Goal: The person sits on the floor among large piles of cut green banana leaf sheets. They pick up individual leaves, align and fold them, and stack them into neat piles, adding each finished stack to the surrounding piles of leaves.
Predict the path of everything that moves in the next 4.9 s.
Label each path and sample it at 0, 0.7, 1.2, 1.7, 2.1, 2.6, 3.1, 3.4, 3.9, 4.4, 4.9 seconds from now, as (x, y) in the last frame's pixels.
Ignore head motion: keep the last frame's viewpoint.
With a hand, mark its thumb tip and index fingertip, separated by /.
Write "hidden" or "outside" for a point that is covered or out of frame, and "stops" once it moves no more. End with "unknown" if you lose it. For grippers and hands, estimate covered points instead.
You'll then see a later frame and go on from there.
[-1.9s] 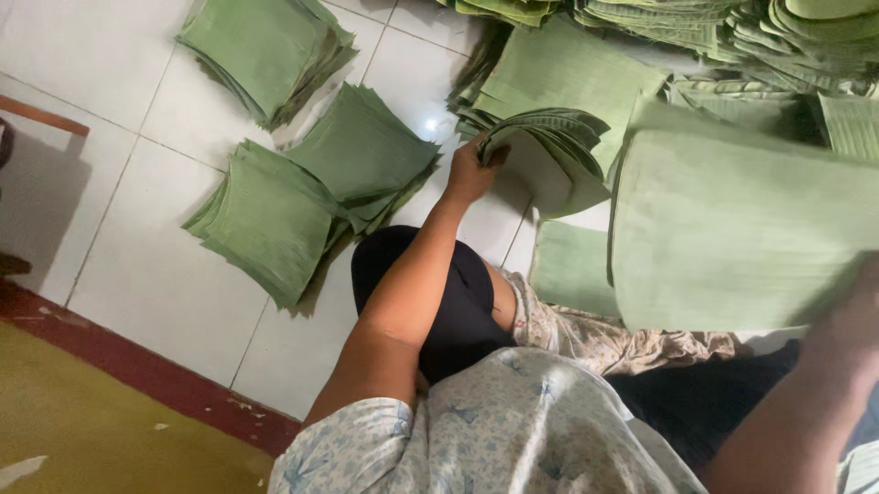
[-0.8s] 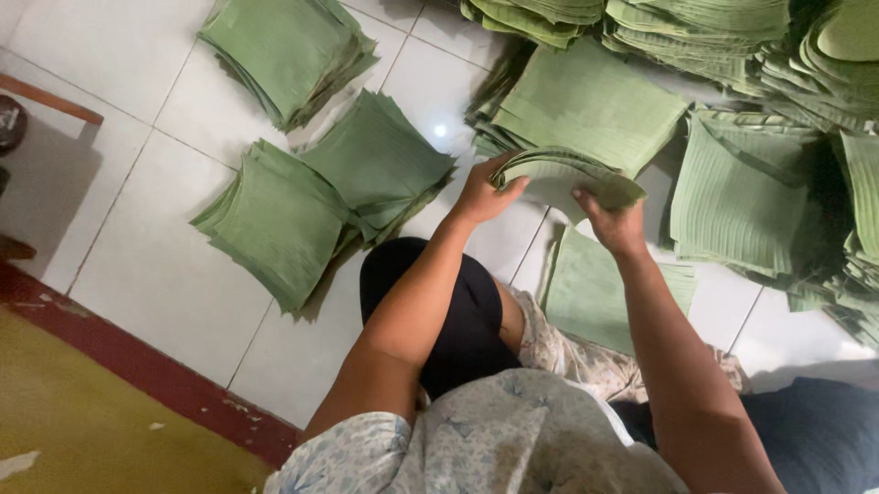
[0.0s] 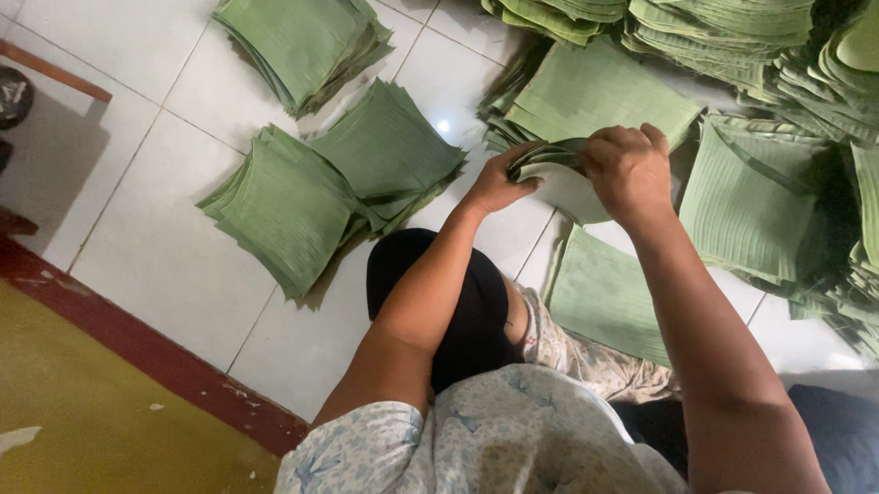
bundle of banana leaf sheets: (566, 170) (636, 162) (735, 196) (648, 288) (608, 265) (599, 209) (599, 194) (591, 197) (617, 180) (640, 160) (718, 136)
thin bunch of small banana leaf sheets: hidden (570, 193) (545, 158) (539, 246) stops
left hand: (540, 183)/(540, 144) (538, 178)/(539, 152) (508, 152)/(512, 137) (538, 154)/(562, 177) (565, 233)/(569, 220) (557, 201)/(565, 173) (555, 197)/(559, 178) (558, 204)/(564, 176) (558, 200)/(561, 176) (554, 192)/(558, 165) (549, 184)/(554, 171)
right hand: (585, 159)/(585, 152) (717, 148)/(726, 151) (835, 258)/(841, 259) (731, 245)/(732, 237) (687, 213)/(668, 199) (615, 230)/(623, 220) (650, 184)/(653, 162) (607, 177)/(605, 170) (647, 148)/(654, 149) (715, 132)/(720, 133) (832, 145)/(826, 123)

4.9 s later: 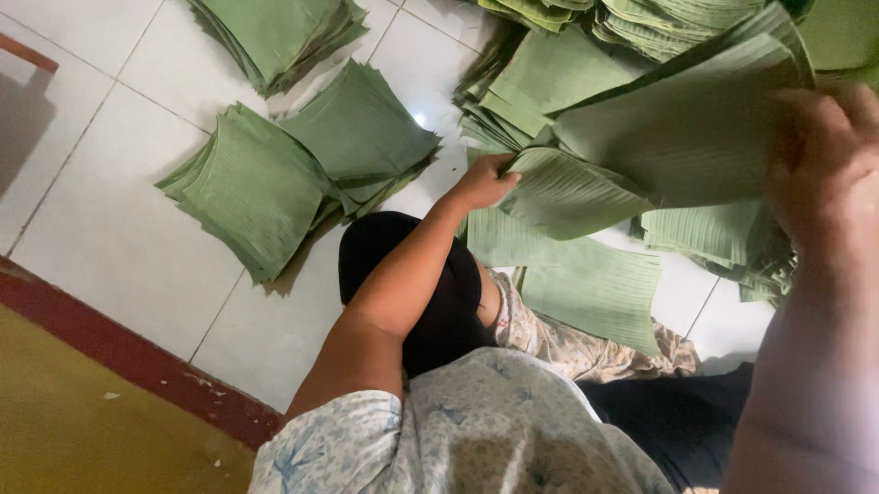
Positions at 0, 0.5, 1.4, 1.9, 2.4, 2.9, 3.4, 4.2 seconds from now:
bundle of banana leaf sheets: (680, 123) (659, 145) (582, 186) (790, 194) (718, 257) (586, 268) (587, 216) (606, 195)
bunch of banana leaf sheets: (570, 192) (571, 205) (572, 195) (572, 189) (544, 201) (539, 186) stops
left hand: (522, 173)/(527, 160) (519, 183)/(527, 167) (524, 199)/(523, 175) (525, 168)/(530, 149) (519, 170)/(501, 150) (559, 240)/(570, 211) (538, 206)/(546, 180) (535, 197)/(542, 173)
right hand: (780, 134)/(775, 112) (736, 142)/(716, 136) (621, 178)/(625, 184) (796, 208)/(810, 195) (766, 228)/(775, 203) (631, 203)/(625, 185) (602, 242)/(618, 203) (601, 224)/(602, 211)

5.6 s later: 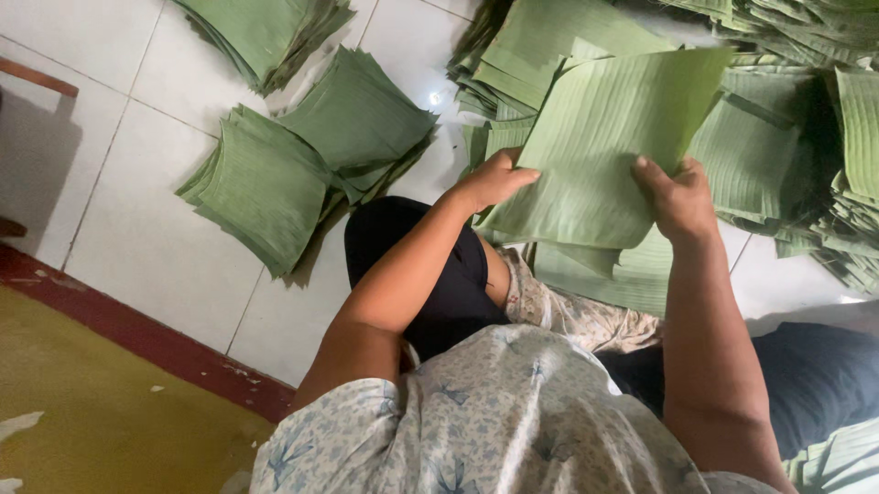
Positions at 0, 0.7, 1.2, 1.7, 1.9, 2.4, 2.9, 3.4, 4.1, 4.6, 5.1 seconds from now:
bundle of banana leaf sheets: (604, 148) (329, 106) (270, 187) (259, 195) stops
bunch of banana leaf sheets: (529, 155) (529, 155) (529, 155) (528, 176) (533, 172) (540, 171) (570, 153) (578, 156) (558, 152) (604, 137) (686, 163)
left hand: (537, 172)/(546, 160) (304, 146)/(286, 126) (257, 223)/(240, 207) (426, 144)/(416, 139) (483, 167)/(483, 165) (503, 168)/(480, 113) (526, 162)/(533, 125) (541, 153)/(542, 133) (543, 163)/(551, 132) (537, 147)/(542, 119) (526, 127)/(508, 109)
right hand: (641, 165)/(641, 160) (602, 195)/(597, 185) (608, 209)/(603, 199) (585, 154)/(604, 148) (579, 158)/(607, 159) (583, 185)/(586, 176) (583, 182)/(593, 166) (603, 163)/(603, 155) (582, 143)/(586, 118) (705, 126)/(702, 131) (796, 152)/(782, 154)

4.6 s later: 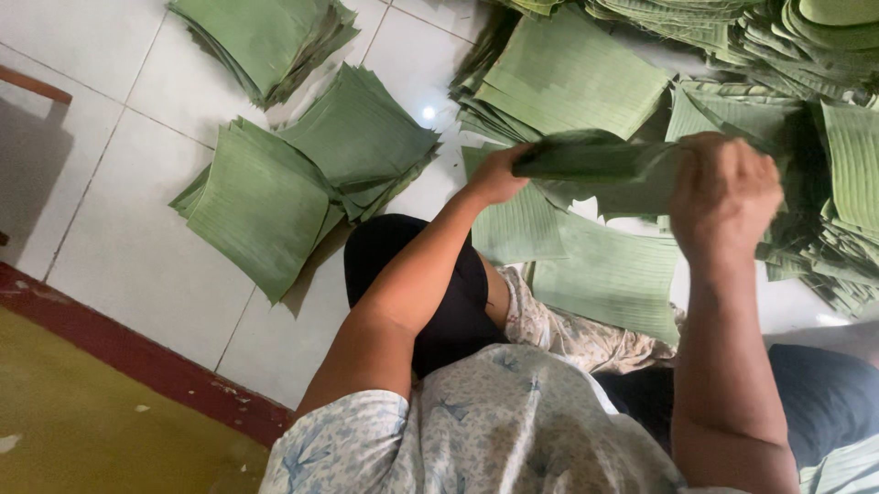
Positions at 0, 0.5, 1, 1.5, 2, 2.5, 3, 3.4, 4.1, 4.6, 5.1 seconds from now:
bunch of banana leaf sheets: (611, 165) (685, 190) (589, 241) (604, 188) (605, 156) (458, 91) (359, 135) (350, 143) stops
grey-green ribbed banana leaf sheets: hidden (532, 199) (530, 215) (530, 215) (530, 215) (530, 215) (530, 215) (517, 202) (597, 185) (599, 185) (621, 207)
left hand: (536, 167)/(541, 140) (525, 147)/(507, 129) (542, 218)/(554, 209) (541, 188)/(549, 167) (536, 172)/(546, 148) (410, 122)/(403, 105) (348, 159)/(340, 151) (344, 170)/(326, 166) (550, 177)/(546, 160) (508, 165)/(517, 160) (497, 160)/(508, 152)
right hand: (702, 154)/(699, 159) (787, 180)/(774, 181) (679, 179)/(644, 172) (600, 201)/(603, 187) (628, 177)/(617, 175) (592, 212)/(585, 205) (594, 214)/(591, 207) (567, 185)/(590, 174) (644, 193)/(632, 183) (638, 204)/(635, 192) (609, 202)/(603, 192)

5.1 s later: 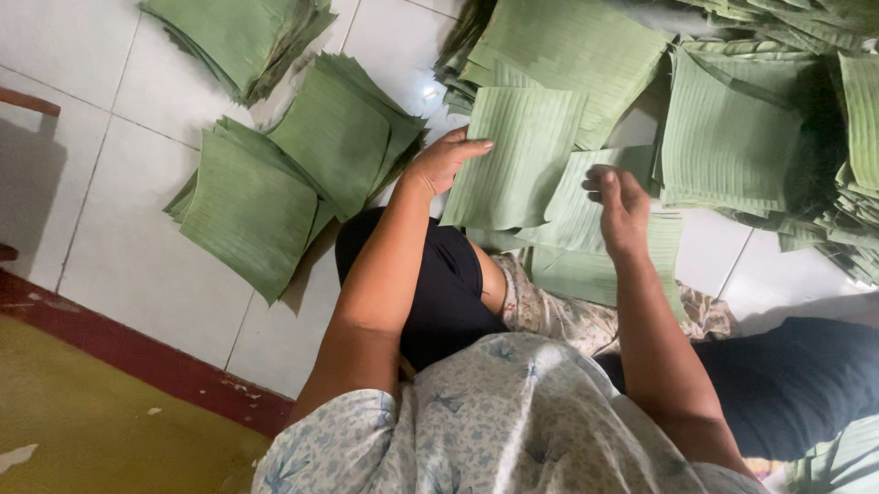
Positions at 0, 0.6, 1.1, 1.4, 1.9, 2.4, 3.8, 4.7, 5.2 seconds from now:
grey-green ribbed banana leaf sheets: (593, 199) (591, 220) (591, 220) (591, 220) (591, 220) (591, 220) (604, 188) (610, 160) (625, 175)
narrow banana leaf piece: (511, 158) (536, 168) (522, 166) (527, 172) (612, 226) outside hidden hidden hidden
left hand: (489, 142)/(501, 132) (497, 152)/(505, 126) (492, 143)/(507, 125) (506, 147)/(509, 115) (534, 189)/(539, 158) (502, 166)/(503, 139) (550, 176)/(538, 179) (532, 150)/(542, 142) (542, 160)/(553, 151)
right hand: (609, 178)/(603, 168) (588, 167)/(592, 172) (613, 182)/(616, 161) (567, 158)/(566, 154) (669, 223)/(677, 219) (853, 490)/(849, 491) (623, 199)/(627, 196) unknown

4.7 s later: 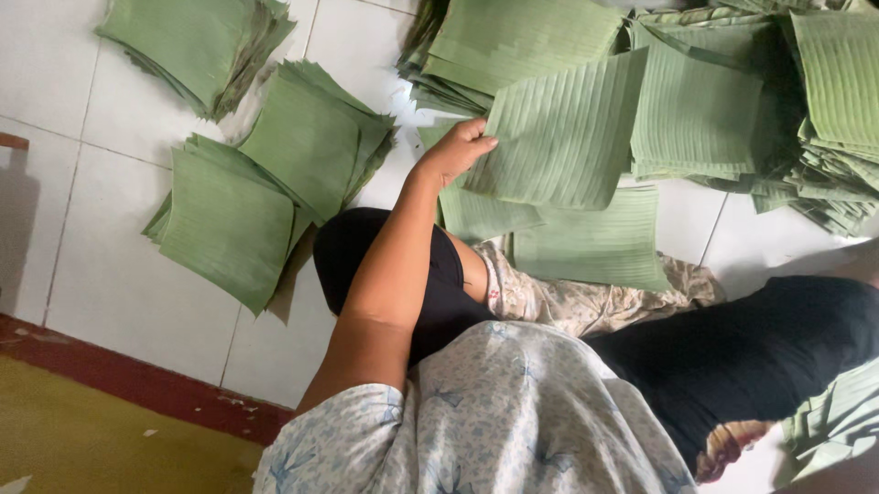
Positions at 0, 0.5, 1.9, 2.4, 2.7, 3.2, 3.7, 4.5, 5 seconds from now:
thin bunch of small banana leaf sheets: (478, 206) (478, 206) (478, 206) (456, 174) (458, 174) (471, 124) (512, 145) (539, 189) (572, 191)
grey-green ribbed banana leaf sheets: (563, 134) (580, 146) (579, 157) (314, 121) (325, 129) (319, 137) stops
left hand: (503, 138)/(512, 129) (514, 147)/(524, 137) (512, 141)/(504, 131) (284, 138)/(286, 140) (299, 156)/(286, 157) (461, 164)/(453, 107) (494, 152)/(489, 137) (502, 168)/(516, 146) (480, 145)/(488, 146)

